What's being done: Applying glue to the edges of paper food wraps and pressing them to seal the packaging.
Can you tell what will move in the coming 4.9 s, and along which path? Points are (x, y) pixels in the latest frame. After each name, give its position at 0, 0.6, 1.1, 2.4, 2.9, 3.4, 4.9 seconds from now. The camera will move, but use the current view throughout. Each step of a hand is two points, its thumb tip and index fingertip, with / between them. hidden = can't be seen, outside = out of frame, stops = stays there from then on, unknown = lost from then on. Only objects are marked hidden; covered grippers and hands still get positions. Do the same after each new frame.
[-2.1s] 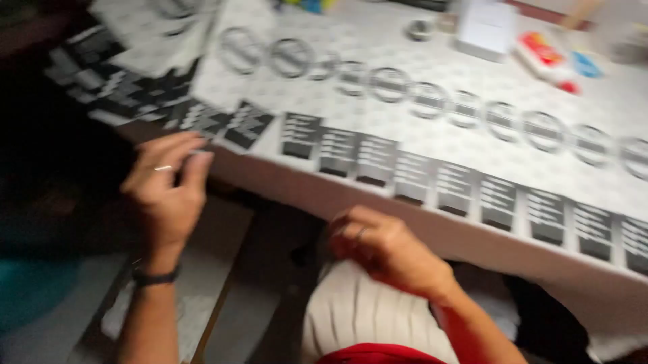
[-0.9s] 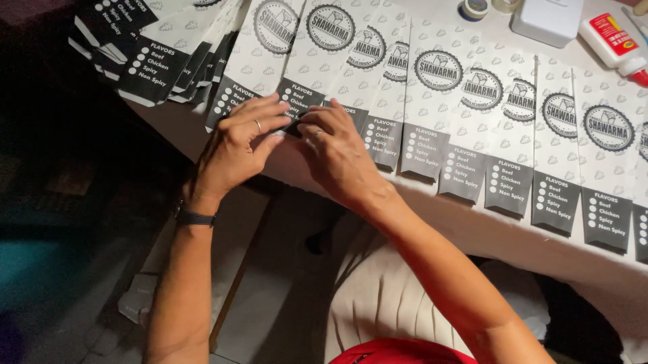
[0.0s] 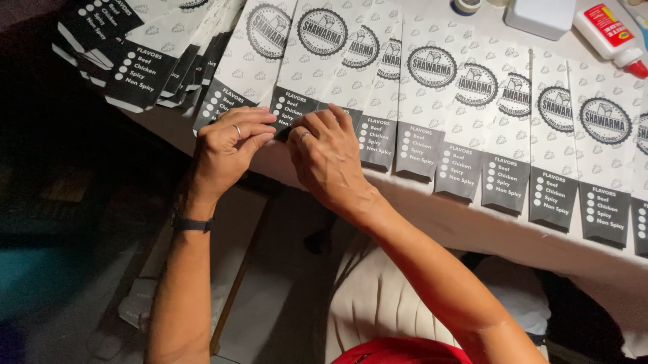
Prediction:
black and white shawarma paper wrap: (253, 63) (243, 61) (258, 56) outside outside (264, 45) (271, 57)
left hand: (275, 133)/(275, 132) (264, 125)/(278, 122) (240, 117)/(244, 100) outside outside (248, 63)/(247, 75) (241, 117)/(238, 120)
right hand: (293, 140)/(296, 144) (298, 142)/(296, 134) (302, 145)/(295, 133) (318, 143)/(302, 135) (315, 145)/(296, 131) (313, 142)/(300, 132) (256, 128)/(261, 129)

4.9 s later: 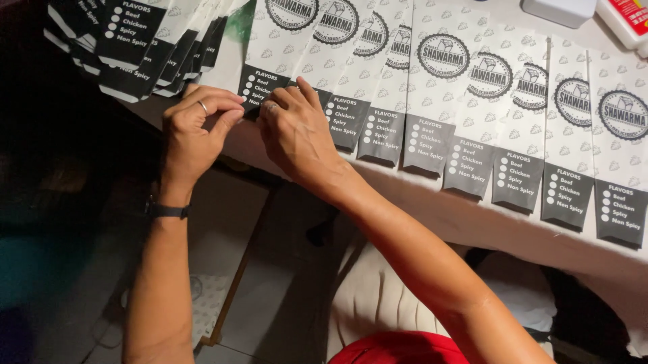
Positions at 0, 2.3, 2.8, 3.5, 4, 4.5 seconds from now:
black and white shawarma paper wrap: (277, 45) hidden hidden hidden hidden (463, 18)

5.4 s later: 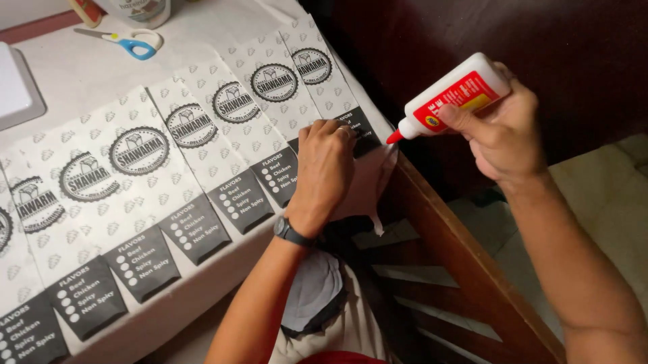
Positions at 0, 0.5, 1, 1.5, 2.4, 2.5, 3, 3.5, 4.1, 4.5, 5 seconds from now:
white glue bottle with red label and nozzle: (454, 98) (416, 114) (407, 122) (443, 110) (410, 121) (435, 110) (410, 84) (395, 137) (377, 150) (401, 148) (404, 147)
left hand: (347, 137)/(351, 142) (360, 164)/(351, 149) (356, 166)/(352, 144) (358, 153)/(353, 145) (345, 146)/(348, 147) (338, 146)/(348, 144) (308, 172)/(313, 171) (326, 182)/(317, 170) (330, 188)/(316, 165) (328, 180)/(316, 168) (306, 172)/(315, 170)
right hand: (443, 110)/(467, 82) (400, 128)/(428, 106) (393, 136)/(423, 116) (432, 120)/(466, 106) (399, 130)/(426, 111) (425, 117)/(452, 103) (421, 67)/(449, 49) (384, 140)/(412, 124) (360, 158)/(388, 141) (387, 152)/(419, 140) (397, 147)/(425, 138)

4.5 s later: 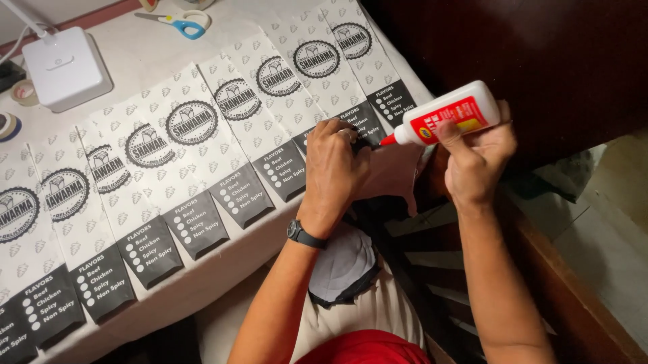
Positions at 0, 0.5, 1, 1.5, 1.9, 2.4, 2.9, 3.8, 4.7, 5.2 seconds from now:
white glue bottle with red label and nozzle: (448, 115) (450, 115) (413, 128) (382, 141) (407, 137) (404, 136) (372, 147) (354, 155) (331, 161) (280, 188)
left hand: (367, 154)/(356, 141) (347, 144)/(355, 142) (327, 176)/(322, 167) (335, 185)/(320, 164) (330, 171)/(322, 165) (307, 171)/(322, 167) (293, 193)/(286, 190) (289, 191)/(285, 187) (253, 215)/(248, 211) (257, 236)/(247, 209)
right hand: (432, 121)/(467, 107) (443, 116)/(474, 106) (402, 132)/(434, 116) (366, 151)/(395, 130) (395, 144)/(430, 129) (392, 139)/(424, 124) (356, 147)/(394, 122) (344, 164)/(373, 145) (323, 172)/(351, 153) (266, 206)/(292, 180)

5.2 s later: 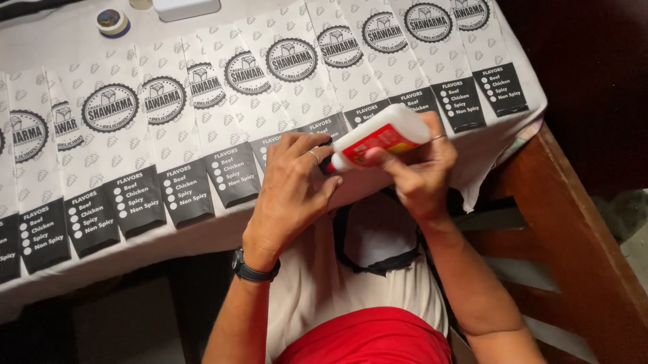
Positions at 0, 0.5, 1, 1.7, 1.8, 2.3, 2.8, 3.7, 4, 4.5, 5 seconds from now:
white glue bottle with red label and nozzle: (379, 140) (387, 137) (434, 126) (324, 156) (350, 149) (324, 157) (364, 140) (319, 151) (276, 167) (320, 150) (223, 185)
left hand: (337, 184)/(335, 155) (326, 161)/(335, 157) (290, 157)/(302, 152) (286, 203)/(283, 174) (290, 191)/(283, 173) (269, 181)/(283, 174) (233, 183)/(235, 179) (239, 199)/(234, 189) (223, 197)/(234, 189) (190, 197)/(197, 185) (195, 234)/(187, 204)
right hand: (361, 154)/(392, 135) (376, 151)/(402, 136) (429, 129)/(462, 110) (312, 175)/(340, 150) (335, 162)/(364, 143) (311, 172)/(339, 155) (360, 151)/(391, 132) (309, 162)/(339, 144) (265, 182)/(293, 158) (316, 159)/(345, 141) (213, 208)/(232, 171)

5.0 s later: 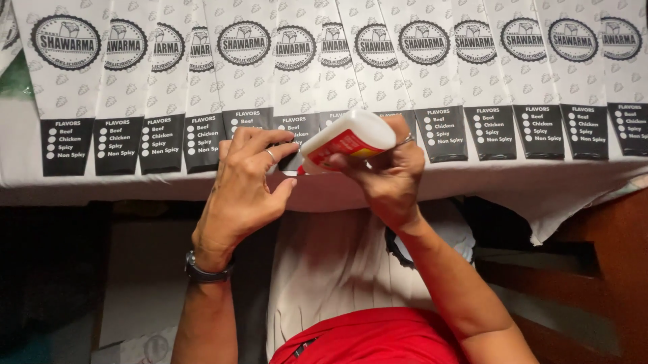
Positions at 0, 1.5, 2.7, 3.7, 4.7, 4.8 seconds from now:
white glue bottle with red label and nozzle: (346, 143) (350, 143) (312, 129) (320, 131) (301, 120) (273, 124)
left hand: (294, 183)/(298, 152) (287, 160)/(293, 153) (252, 169)/(251, 157) (252, 163)/(247, 152) (196, 150)/(195, 151) (201, 161)/(197, 152)
right hand: (330, 161)/(358, 132) (338, 157)/(367, 135) (301, 145)/(328, 117) (312, 145)/(338, 117) (291, 135)/(320, 111) (265, 139)/(289, 114)

